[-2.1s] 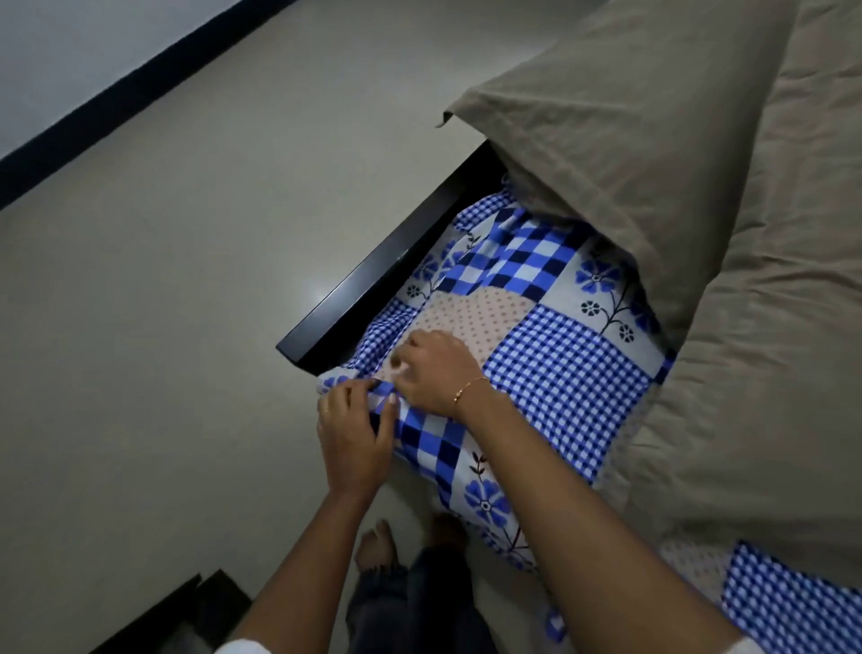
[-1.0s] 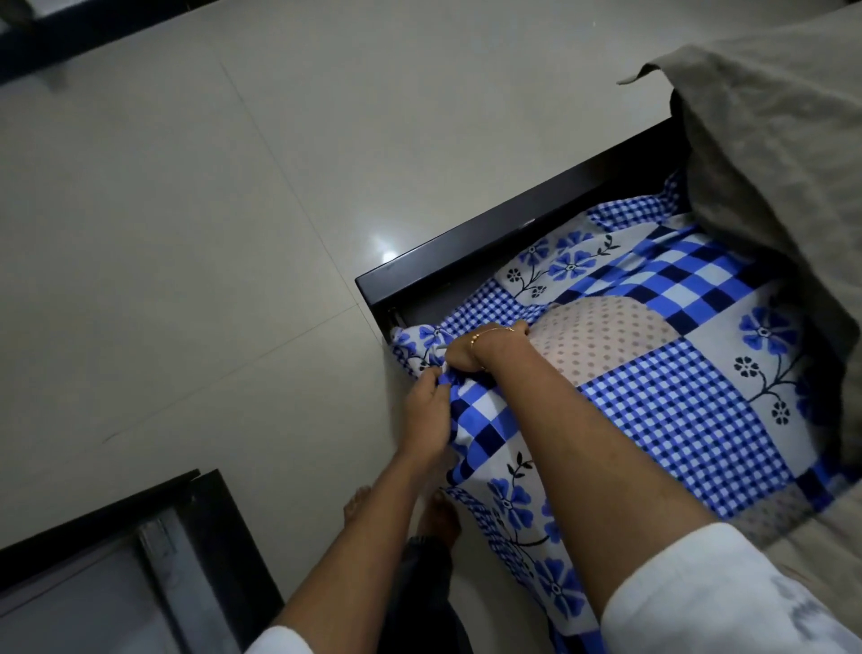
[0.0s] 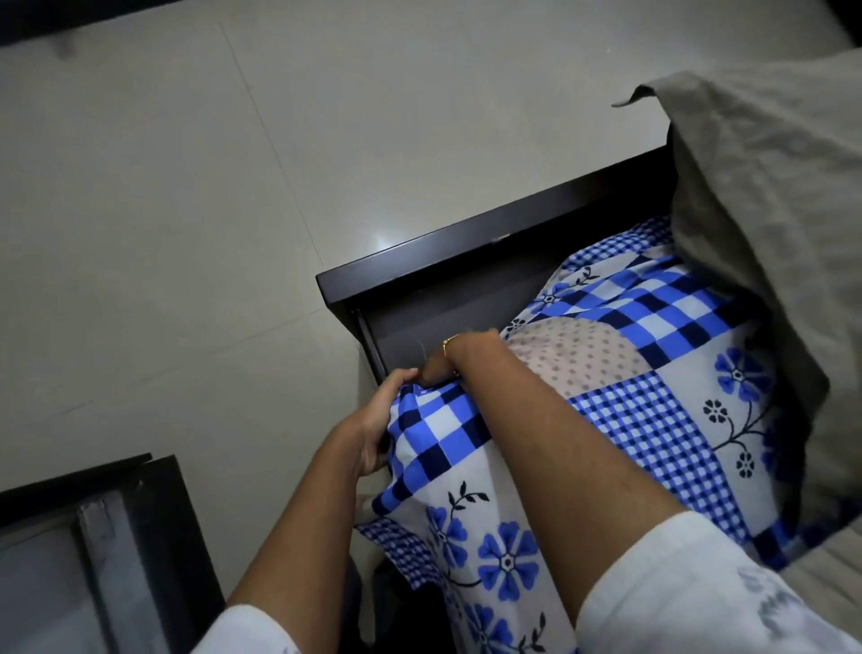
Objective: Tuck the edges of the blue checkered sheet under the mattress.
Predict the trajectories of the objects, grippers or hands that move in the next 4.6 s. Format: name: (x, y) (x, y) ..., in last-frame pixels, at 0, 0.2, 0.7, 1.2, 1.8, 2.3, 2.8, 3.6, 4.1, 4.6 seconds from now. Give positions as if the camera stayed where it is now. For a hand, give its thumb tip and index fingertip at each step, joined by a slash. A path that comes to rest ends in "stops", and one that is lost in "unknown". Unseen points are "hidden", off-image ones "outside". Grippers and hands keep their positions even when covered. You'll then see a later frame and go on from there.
blue checkered floral bedsheet: (620, 418) (622, 408) (602, 408) (591, 413) (612, 404) (614, 404) (617, 404) (594, 416) (593, 442) (598, 454)
left hand: (419, 369)/(446, 414) (408, 379)/(435, 410) (352, 437)/(365, 447) (391, 449)/(404, 453) (391, 446)/(404, 463) unknown
right hand: (420, 377)/(441, 367) (437, 371)/(453, 369) (369, 404)/(383, 404) (389, 424)/(415, 424) (416, 406)/(432, 415) unknown

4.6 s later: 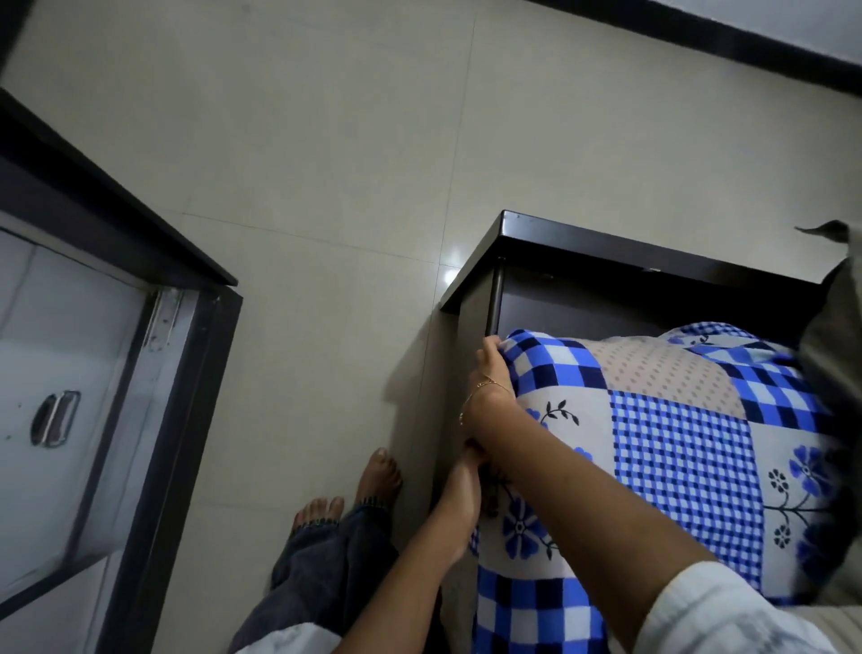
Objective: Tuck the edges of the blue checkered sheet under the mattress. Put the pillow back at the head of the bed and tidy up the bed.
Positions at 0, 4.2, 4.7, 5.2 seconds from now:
blue checkered floral bedsheet: (660, 465) (544, 642) outside outside
left hand: (483, 440)/(511, 440) (475, 607)/(471, 618) (504, 649)/(484, 593) outside

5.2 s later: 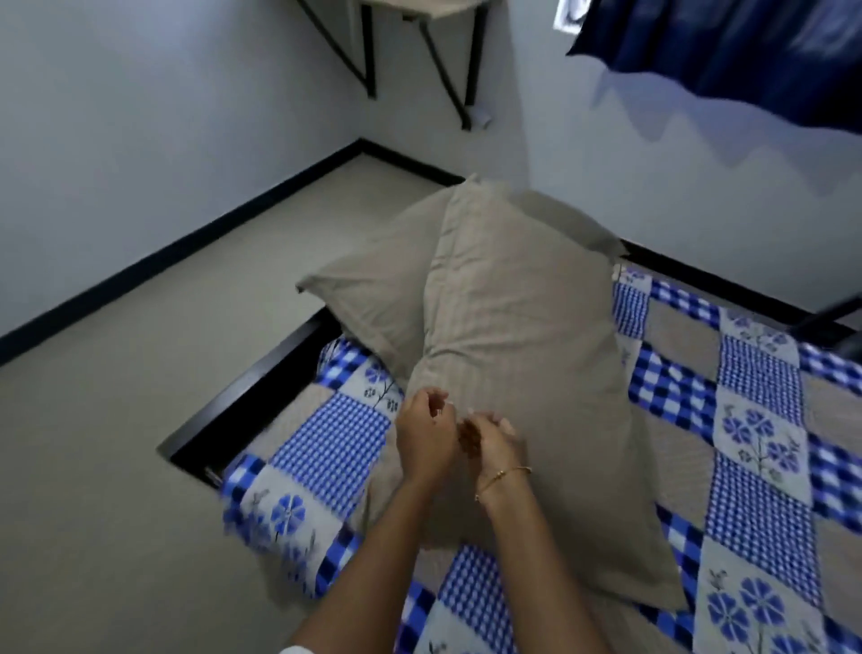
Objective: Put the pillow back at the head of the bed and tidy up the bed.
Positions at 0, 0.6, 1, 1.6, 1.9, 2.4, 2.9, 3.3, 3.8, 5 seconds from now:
beige striped pillow: (525, 391) (519, 370) (492, 335) (350, 303) (332, 320) (323, 302) (323, 302) hidden hidden hidden
left hand: (447, 407)/(447, 399) (469, 326)/(450, 323) (433, 276)/(433, 282) (298, 251)/(288, 247) (322, 302)/(311, 273) (434, 367)/(441, 373) outside outside outside outside
right hand: (475, 425)/(478, 424) (545, 353)/(544, 370) (547, 300)/(538, 319) (352, 264)/(346, 280) (334, 301)/(329, 318) (457, 372)/(447, 384) outside outside outside outside

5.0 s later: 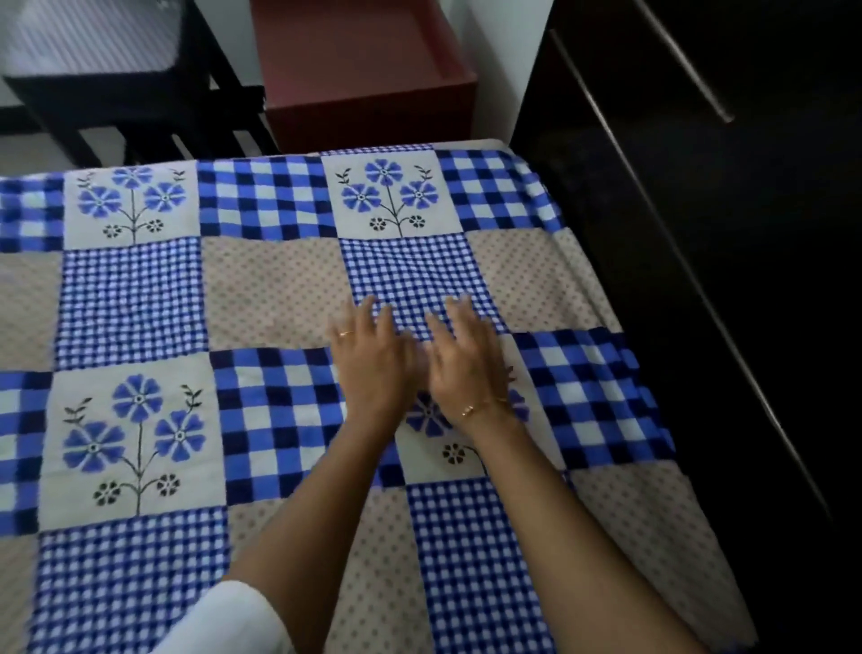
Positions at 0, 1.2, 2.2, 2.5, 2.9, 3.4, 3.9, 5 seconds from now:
blue checkered floral bedsheet: (310, 405) (311, 372) (332, 370) (337, 381) (337, 404) (358, 352) stops
left hand: (402, 331)/(385, 318) (430, 246)/(420, 209) (471, 259)/(468, 233) (517, 434)/(508, 416) outside/(576, 606) outside outside outside
right hand: (430, 339)/(433, 317) (443, 181)/(479, 154) (543, 311)/(571, 292) (591, 334)/(604, 324) (636, 541)/(666, 511) outside outside outside

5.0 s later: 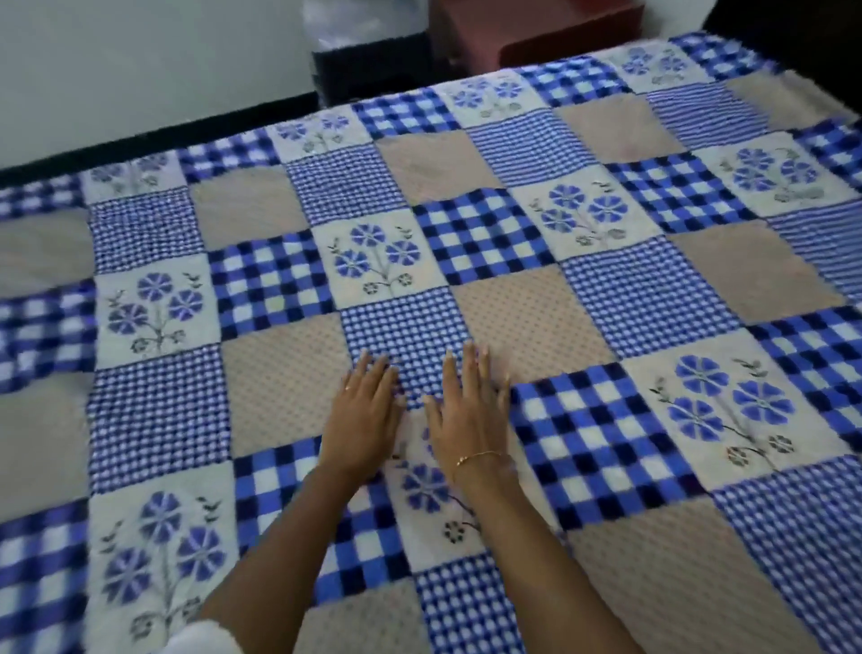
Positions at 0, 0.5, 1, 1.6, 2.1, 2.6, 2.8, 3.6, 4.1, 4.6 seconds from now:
blue checkered floral bedsheet: (431, 337) (261, 356) (262, 335) (417, 265) (473, 244) (388, 246) (361, 246) (299, 237) (284, 269) (214, 337)
left hand: (403, 394)/(387, 383) (179, 376)/(154, 348) (253, 318)/(247, 318) (416, 226)/(392, 201) (421, 225)/(394, 208) (329, 209)/(303, 206) (327, 216)/(299, 200) (326, 217)/(302, 199) (282, 216)/(285, 219) (56, 363)/(28, 342)
right hand: (427, 396)/(452, 374) (251, 373)/(278, 343) (286, 304)/(311, 281) (437, 222)/(446, 200) (569, 194)/(602, 174) (354, 211)/(349, 186) (370, 177)/(372, 150) (328, 122)/(350, 105) (247, 221)/(273, 205) (100, 362)/(126, 306)

